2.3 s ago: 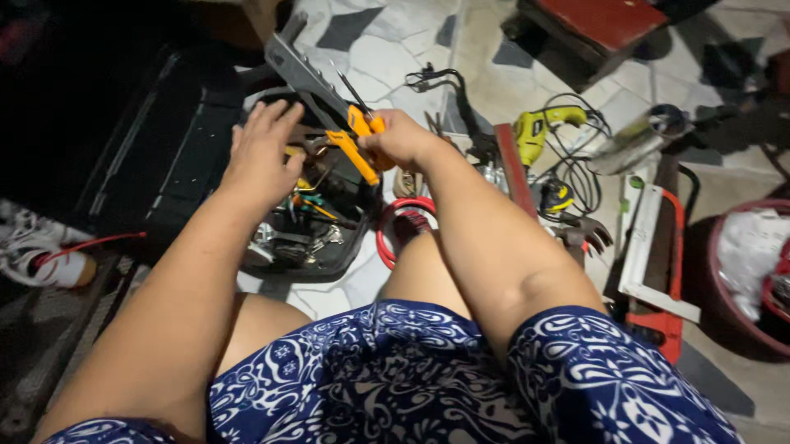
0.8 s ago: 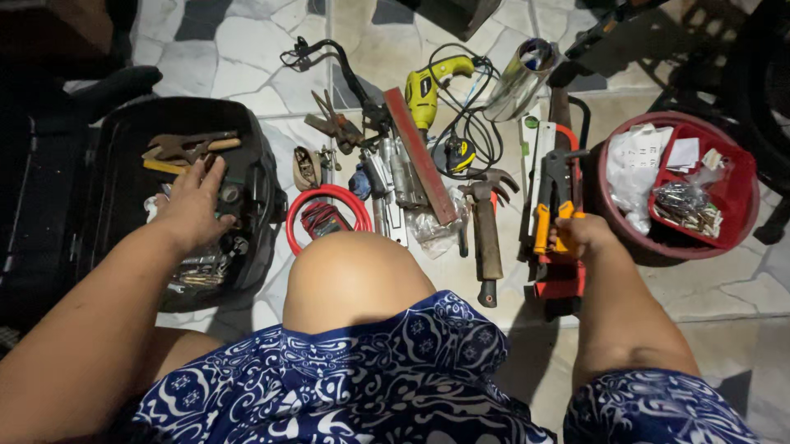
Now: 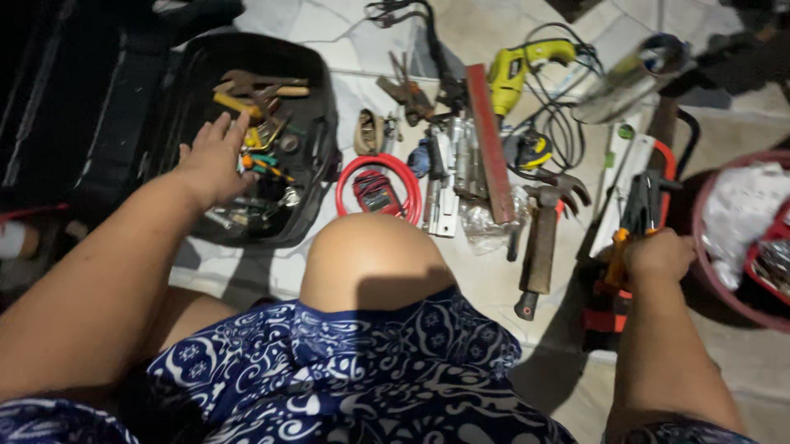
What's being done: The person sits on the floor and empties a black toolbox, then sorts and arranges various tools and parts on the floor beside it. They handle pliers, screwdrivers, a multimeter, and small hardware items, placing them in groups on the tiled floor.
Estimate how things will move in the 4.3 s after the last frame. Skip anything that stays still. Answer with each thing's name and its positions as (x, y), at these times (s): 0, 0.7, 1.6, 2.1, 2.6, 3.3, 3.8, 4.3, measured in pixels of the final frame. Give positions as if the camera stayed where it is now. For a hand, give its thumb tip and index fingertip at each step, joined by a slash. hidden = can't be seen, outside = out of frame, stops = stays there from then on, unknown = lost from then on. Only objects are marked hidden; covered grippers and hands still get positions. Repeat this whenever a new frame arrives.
black toolbox with hinged lid: (247, 142) (247, 142) (237, 161) (230, 171) (215, 200) (205, 214) (145, 233) (136, 245)
orange-handled screwdriver: (650, 231) (477, 161) (334, 133) (336, 142) (324, 168) (314, 189) (277, 201) (306, 185)
left hand: (255, 183)/(244, 114) (140, 169)/(108, 138) outside outside outside (42, 363)/(31, 364) (11, 424)/(10, 433) (200, 316)/(200, 308)
right hand: (635, 240)/(655, 241) (454, 170)/(455, 173) (326, 149)/(329, 146) (326, 164)/(330, 155) (312, 186)/(308, 172) (304, 205)/(300, 194) (267, 217)/(265, 207) (297, 200)/(303, 199)

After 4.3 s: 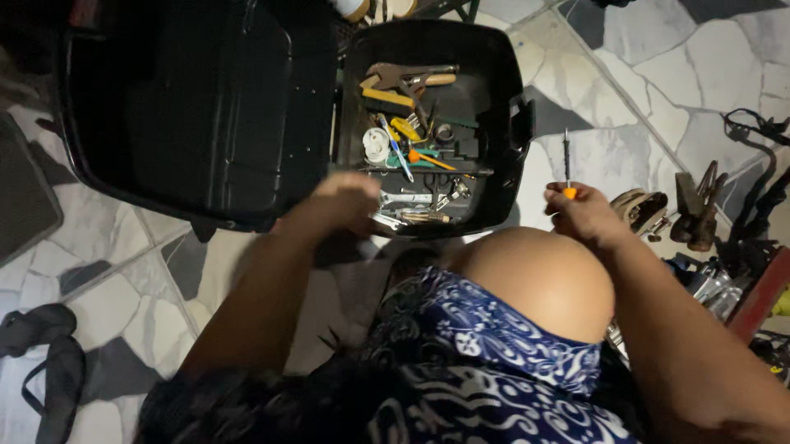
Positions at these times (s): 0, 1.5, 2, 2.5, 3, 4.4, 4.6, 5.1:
orange-handled screwdriver: (569, 189) (553, 197) (540, 215) (511, 245) (570, 211) (585, 179) (580, 143) (555, 160)
T-handle socket wrench: (417, 173) (462, 201) (447, 207) (484, 172) (607, 142) (608, 159) stops
bent brass tool with orange cap: hidden (408, 139) (408, 139) (408, 139) (408, 139) (408, 139) (408, 139) (395, 105)
left hand: (368, 211)/(371, 202) (456, 196)/(462, 205) (457, 203)/(459, 206) (502, 229)/(501, 227) (462, 198)/(463, 185) (394, 168)/(387, 165) (407, 155)/(392, 144) (387, 151)/(380, 148)
right hand: (547, 194)/(546, 193) (526, 204)/(519, 199) (515, 232)/(509, 224) (492, 259)/(486, 253) (545, 201)/(544, 202) (568, 174)/(565, 180) (556, 143)/(557, 139) (524, 161)/(525, 161)

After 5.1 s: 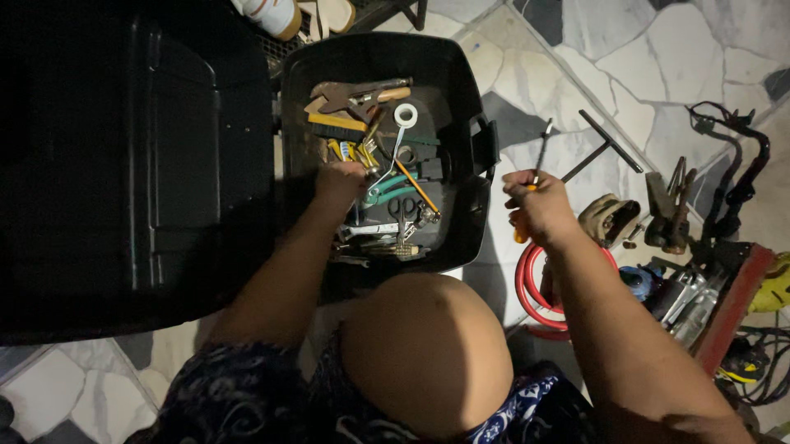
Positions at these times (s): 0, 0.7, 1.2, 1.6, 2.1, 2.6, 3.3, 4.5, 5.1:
orange-handled screwdriver: (533, 183) (551, 207) (585, 218) (573, 225) (555, 201) (542, 195) (545, 164) stops
bent brass tool with orange cap: (370, 133) (554, 173) (588, 187) (580, 194) (587, 195) stops
yellow-handled pliers: (349, 152) (349, 152) (349, 152) (349, 152) (349, 152) (349, 152) (374, 164) (393, 199) (498, 227)
left hand: (366, 177)/(358, 175) (473, 203)/(474, 177) (408, 190)/(409, 180) (399, 192)/(398, 183) (385, 189)/(386, 181) (351, 186)/(349, 181) (398, 174)/(371, 163) (398, 225)/(406, 201) (414, 200)/(418, 204)
right hand: (503, 184)/(504, 183) (529, 191)/(538, 192) (568, 206)/(577, 207) (563, 208)/(577, 211) (542, 193)/(548, 184) (540, 194)/(547, 188) (495, 231)/(495, 219) (487, 224)/(492, 205) (495, 209)/(486, 210)

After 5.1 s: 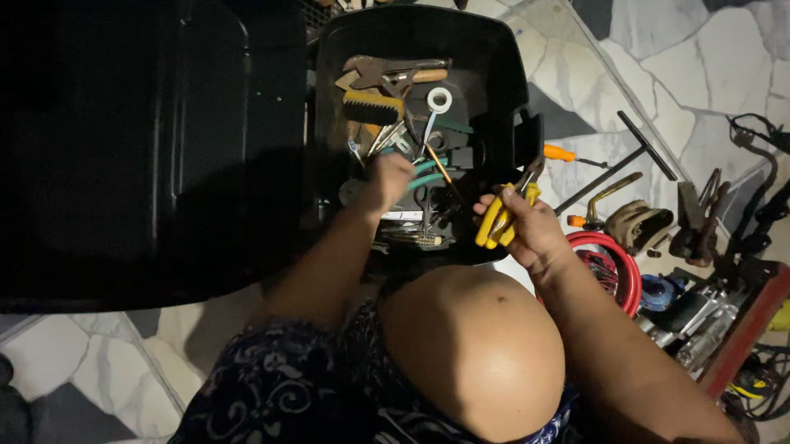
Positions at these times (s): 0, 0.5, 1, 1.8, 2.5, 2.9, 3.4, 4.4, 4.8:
yellow-handled pliers: (509, 210) (505, 214) (505, 217) (596, 172) (584, 162) (549, 179) stops
green-handled pliers: (420, 174) (388, 168) (419, 116) (576, 178) (557, 150) (519, 169) stops
left hand: (417, 174)/(421, 178) (404, 177)/(405, 164) (409, 147)/(413, 113) (432, 196)/(452, 164) (379, 188)/(394, 162) (385, 186)/(392, 163) (398, 313)/(411, 294) (475, 422)/(482, 401) (488, 292)/(486, 276)
right hand: (506, 190)/(495, 191) (495, 205)/(488, 196) (495, 203)/(482, 196) (566, 157)/(559, 147) (549, 154)/(552, 157) (554, 153)/(560, 159) (645, 189)/(635, 161) (575, 284)/(569, 246) (514, 279)/(508, 241)

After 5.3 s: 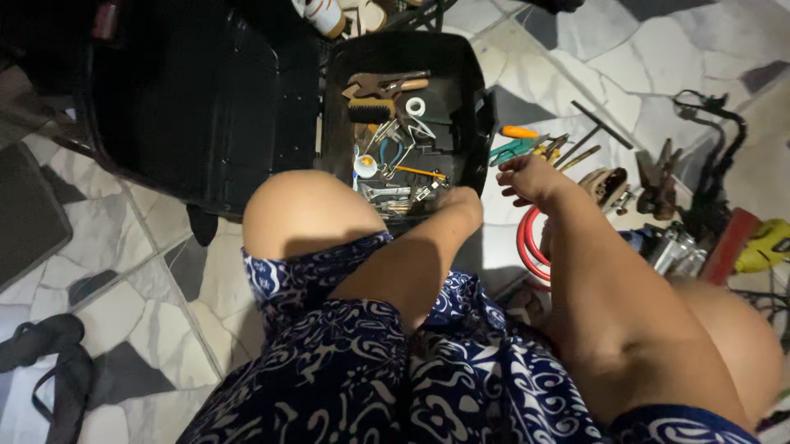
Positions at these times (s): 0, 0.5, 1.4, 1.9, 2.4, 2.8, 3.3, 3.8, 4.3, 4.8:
white round lamp socket: (365, 165) (381, 150) (412, 118) (544, 194) (515, 214) (535, 208) stops
left hand: (475, 196)/(473, 194) (390, 168)/(383, 164) (410, 131)/(406, 127) (529, 189)/(551, 184) (427, 204)/(423, 193) (373, 240)/(378, 234) (316, 99)/(316, 87) (292, 132)/(296, 132) (307, 100)/(317, 108) (378, 112)/(380, 109)
right hand: (498, 176)/(497, 170) (498, 181)/(495, 176) (522, 176)/(521, 168) (542, 201)/(545, 196) (507, 185)/(516, 180) (491, 234)/(498, 227) (552, 321)/(542, 323) (621, 288)/(618, 272) (637, 410)/(649, 396) (685, 318)/(693, 323)

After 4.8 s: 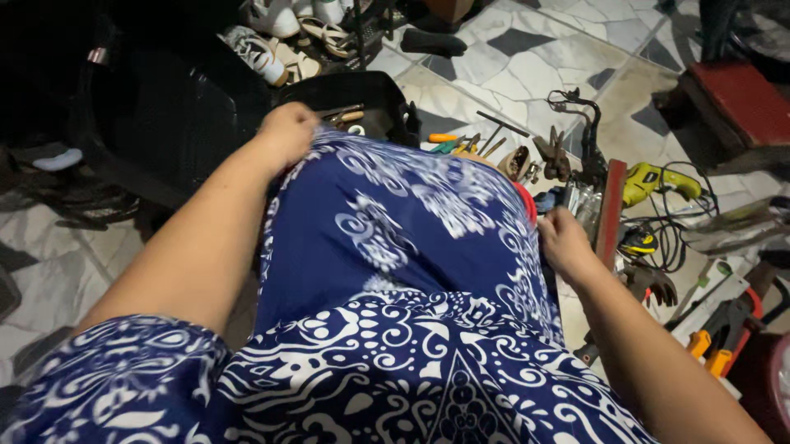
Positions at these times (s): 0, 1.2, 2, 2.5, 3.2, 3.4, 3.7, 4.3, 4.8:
orange pencil: (362, 179) (362, 179) (362, 179) (362, 179) (355, 174) (351, 191) (349, 192) (345, 180) hidden
left hand: (317, 128)/(318, 129) (366, 127)/(360, 112) (324, 220)/(325, 212) (334, 227)/(334, 227) (337, 206)/(332, 214) (338, 204)/(335, 212) (337, 204)/(334, 211) (337, 204)/(334, 212) (341, 211)/(337, 219)
right hand: (543, 221)/(552, 226) (408, 187)/(414, 188) (405, 205)/(415, 206) (379, 191)/(378, 187) (376, 199)/(372, 195) (372, 207)/(360, 205) (356, 203)/(355, 199) (358, 201)/(354, 200) (362, 216)/(359, 212)

